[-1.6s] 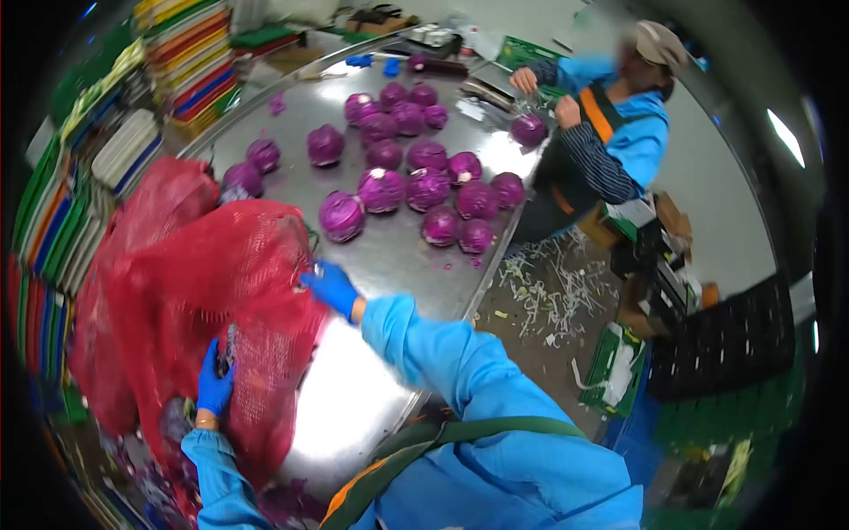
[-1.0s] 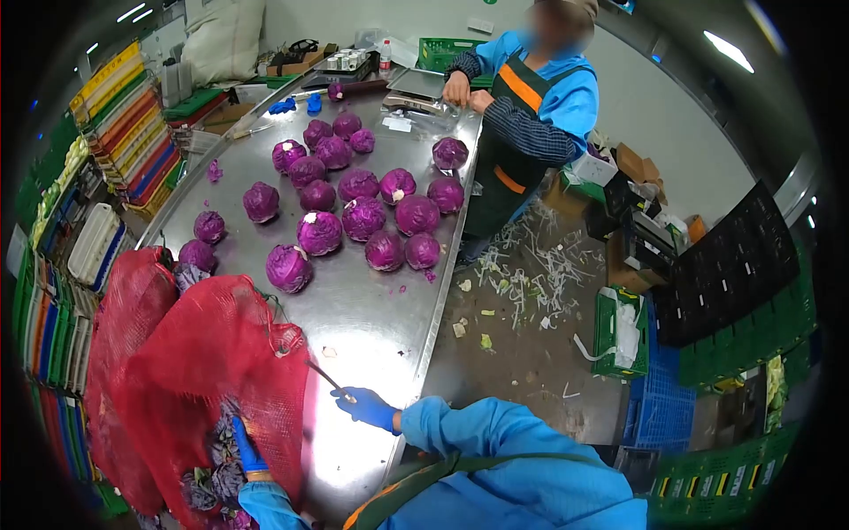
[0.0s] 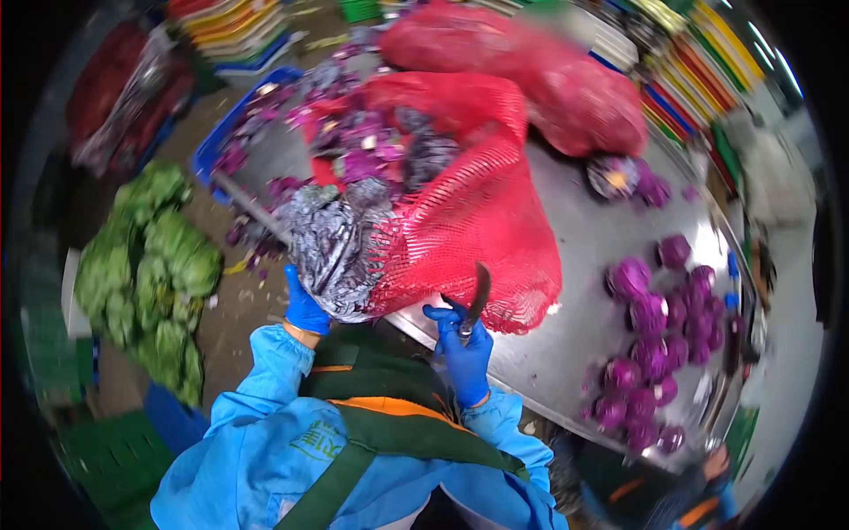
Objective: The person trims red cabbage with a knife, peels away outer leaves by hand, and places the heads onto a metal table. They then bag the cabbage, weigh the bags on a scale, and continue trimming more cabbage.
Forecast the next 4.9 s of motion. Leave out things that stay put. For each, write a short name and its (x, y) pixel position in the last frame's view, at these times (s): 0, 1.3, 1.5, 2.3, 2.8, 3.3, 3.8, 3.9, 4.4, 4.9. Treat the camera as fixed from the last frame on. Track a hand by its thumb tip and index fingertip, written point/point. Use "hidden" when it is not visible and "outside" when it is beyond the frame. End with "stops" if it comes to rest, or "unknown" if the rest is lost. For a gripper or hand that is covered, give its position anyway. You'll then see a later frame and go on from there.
curved knife: (475, 302) (288, 144) (291, 137) (279, 145) (300, 148) (261, 125) (264, 120) (293, 109) (273, 116) (248, 113)
open red mesh sack: (451, 212) (450, 164) stops
red cabbage head: (340, 252) (237, 162) (257, 139) (259, 133) (257, 129) (239, 144) (252, 135) (255, 134) (255, 130) (248, 125)
left hand: (276, 264)/(315, 238) (230, 166)/(221, 158) (250, 149)/(235, 132) (263, 131)/(255, 115) (252, 134)/(250, 115) (239, 146)/(227, 133) (252, 133)/(259, 116) (252, 133)/(259, 114) (256, 134)/(250, 112) (249, 139)/(261, 110)
right hand: (441, 322)/(439, 313) (279, 158)/(289, 157) (286, 159)/(295, 146) (273, 159)/(279, 153) (298, 154)/(305, 143) (260, 132)/(267, 138) (262, 130)/(276, 118) (284, 116)/(297, 117) (265, 121)/(283, 112) (255, 121)/(259, 100)

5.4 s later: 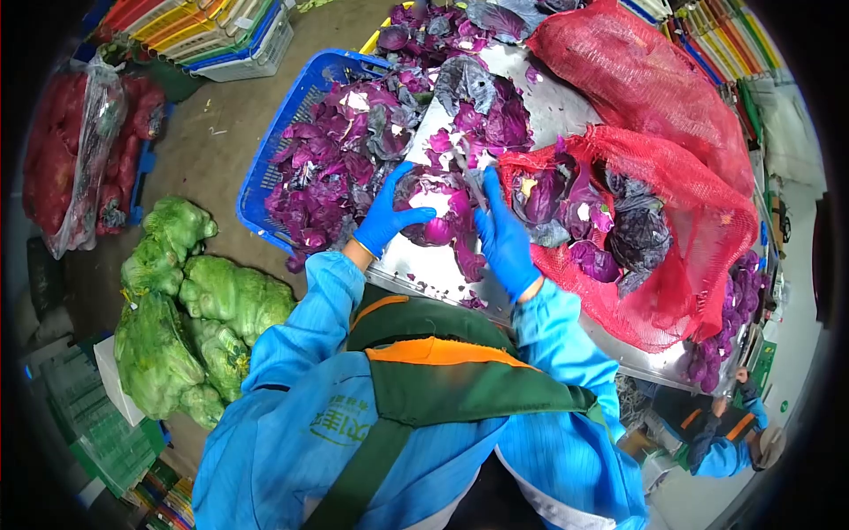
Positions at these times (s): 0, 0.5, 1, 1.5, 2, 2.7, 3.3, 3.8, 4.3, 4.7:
curved knife: (475, 188) (463, 189) (493, 171) (478, 174) (490, 142) (440, 186) (500, 139) (443, 210) (455, 195) (491, 165)
red cabbage head: (435, 208) (441, 204) (437, 204) (426, 196) (435, 189) (437, 198) (428, 217) (430, 204) (443, 200) (437, 213)
left hand: (432, 215)/(413, 164) (455, 210)/(417, 163) (425, 220)/(429, 157) (428, 217)/(395, 158) (444, 217)/(412, 152) (452, 233)/(410, 157) (436, 257)/(394, 174) (444, 238)/(406, 161) (456, 234)/(416, 163) (444, 250)/(405, 177)
right hand: (477, 213)/(498, 171) (469, 211)/(484, 185) (472, 188)/(497, 147) (477, 198)/(485, 162) (489, 165)/(492, 154) (464, 205)/(468, 162) (496, 161)/(505, 156) (453, 238)/(474, 194) (462, 219)/(479, 183) (490, 184)/(486, 179)

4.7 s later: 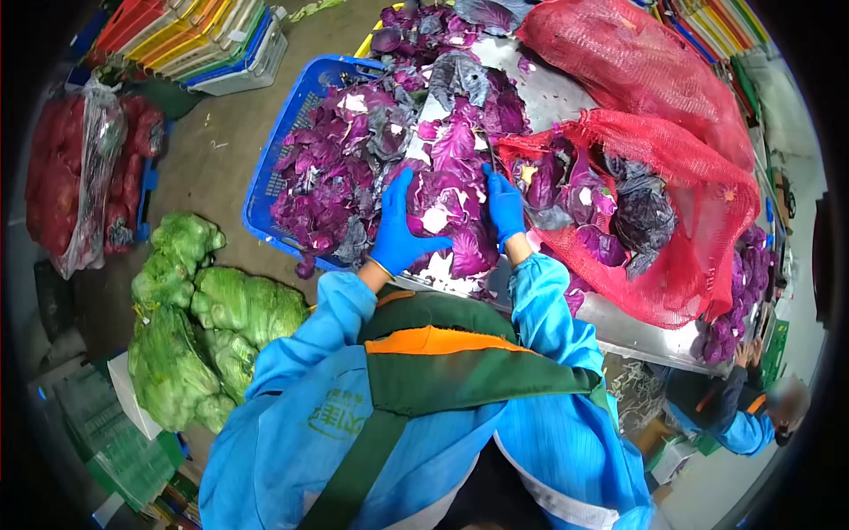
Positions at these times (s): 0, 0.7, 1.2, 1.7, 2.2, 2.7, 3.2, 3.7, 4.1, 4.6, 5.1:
curved knife: (490, 156) (506, 171) (430, 177) (464, 173) (421, 159) (478, 134) (437, 188) (474, 140) (445, 172) (480, 170) (436, 213)
red cabbage head: (439, 205) (433, 205) (415, 195) (424, 186) (424, 177) (425, 197) (439, 201) (443, 211) (419, 210) (423, 226) (408, 230)
left hand: (449, 242)/(405, 172) (429, 246)/(419, 165) (436, 216)/(379, 175) (433, 213)/(388, 149) (442, 204)/(395, 152) (422, 221)/(381, 179) (469, 227)/(416, 169) (463, 245)/(422, 180) (428, 224)/(392, 187) (428, 242)/(403, 200) (418, 223)/(386, 196)
right hand: (490, 175)/(487, 170) (492, 200)/(498, 193) (446, 201)/(443, 172) (470, 189)/(472, 149) (449, 174)/(436, 132) (457, 167)/(469, 162) (464, 208)/(457, 162) (467, 159)/(473, 156) (435, 209)/(453, 163) (483, 191)/(487, 188) (420, 258)/(449, 206)

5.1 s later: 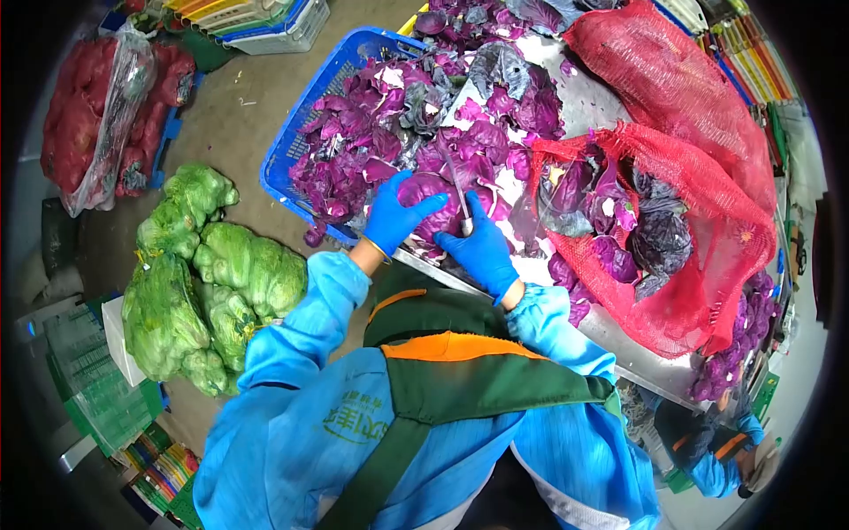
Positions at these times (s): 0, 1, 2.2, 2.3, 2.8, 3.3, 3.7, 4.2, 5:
curved knife: (459, 196) (472, 140) (429, 103) (387, 132) (390, 138) (454, 136) (399, 187) (419, 210) (435, 188)
red cabbage head: (428, 208) (428, 204) (333, 181) (333, 175) (359, 191) (377, 216) (393, 231) (398, 244) (391, 211)
left hand: (440, 202)/(411, 172) (433, 236)/(410, 171) (280, 208)/(312, 175) (287, 199)/(313, 170) (324, 186)/(343, 165) (346, 206)/(365, 184) (357, 204)/(379, 202) (373, 216)/(390, 214) (387, 239)/(373, 162)
right hand: (437, 238)/(474, 191) (465, 178)/(473, 171) (404, 140)/(413, 120) (367, 187)/(381, 106) (389, 187)/(394, 136) (449, 155)/(449, 138) (426, 212)/(412, 189) (432, 250)/(418, 204) (422, 237)/(431, 191)

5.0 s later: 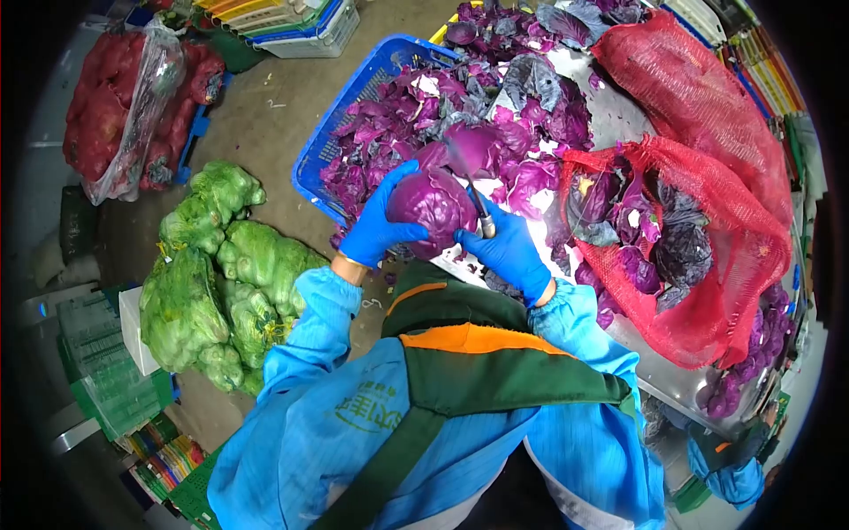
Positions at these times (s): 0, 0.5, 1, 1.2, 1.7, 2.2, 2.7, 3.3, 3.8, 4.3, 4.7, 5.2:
curved knife: (474, 192) (504, 159) (460, 176) (478, 187) (498, 209) (529, 197) (495, 210) (501, 217) (516, 205) (512, 210) (485, 214) (617, 286)
red cabbage head: (431, 212) (419, 221) (442, 234) (453, 248) (460, 251) (431, 215) (465, 253) (467, 257) (444, 214) (445, 194) (456, 220) (533, 228)
left hand: (428, 238)/(414, 164) (386, 232)/(402, 169) (432, 261)/(442, 183) (440, 278)/(458, 201) (456, 281)/(471, 207) (357, 207)/(412, 189) (443, 287)/(469, 209) (457, 292)/(485, 213) (396, 205)/(439, 195) (382, 190)/(440, 174) (396, 206)/(450, 192) (580, 285)/(579, 225)
right hand: (460, 238)/(469, 195) (488, 196)/(498, 160) (449, 236)/(449, 194) (466, 249)/(467, 211) (486, 248)/(492, 229) (507, 234)/(507, 202) (488, 256)/(493, 219) (499, 266)/(504, 243) (481, 222)/(503, 190) (511, 237)/(530, 189) (492, 248)/(514, 193) (603, 313)/(588, 279)

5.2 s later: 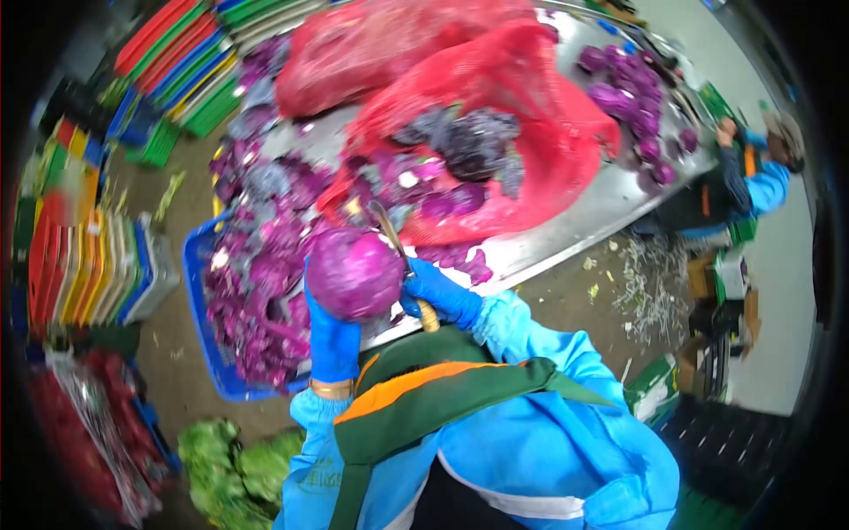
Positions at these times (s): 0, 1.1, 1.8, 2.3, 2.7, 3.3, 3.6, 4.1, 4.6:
curved knife: (398, 252) (545, 149) (452, 159) (335, 301) (330, 294) (316, 270) (318, 268) (260, 268) (279, 282)
open red mesh sack: (491, 146) (507, 128) (441, 150) (404, 154) stops
red cabbage head: (354, 273) (599, 99) stops
red cabbage head: (478, 143) (456, 175) (305, 314) (305, 307) (300, 301) (292, 297) (296, 301) (297, 325) (294, 303)
left hand: (332, 300)/(321, 257) (424, 181)/(444, 162) (296, 328)/(268, 309) (308, 306)/(260, 294) (299, 294)/(258, 285) (278, 284)/(254, 284) (292, 293)/(259, 283) (312, 327)/(258, 344) (289, 306)/(261, 299)
right hand: (403, 282)/(380, 272) (542, 157)/(532, 135) (448, 177)/(450, 152) (341, 312)/(342, 302) (341, 304)/(338, 291) (329, 272)/(322, 267) (330, 272)/(330, 267) (275, 280)/(280, 275) (297, 278)/(270, 258)

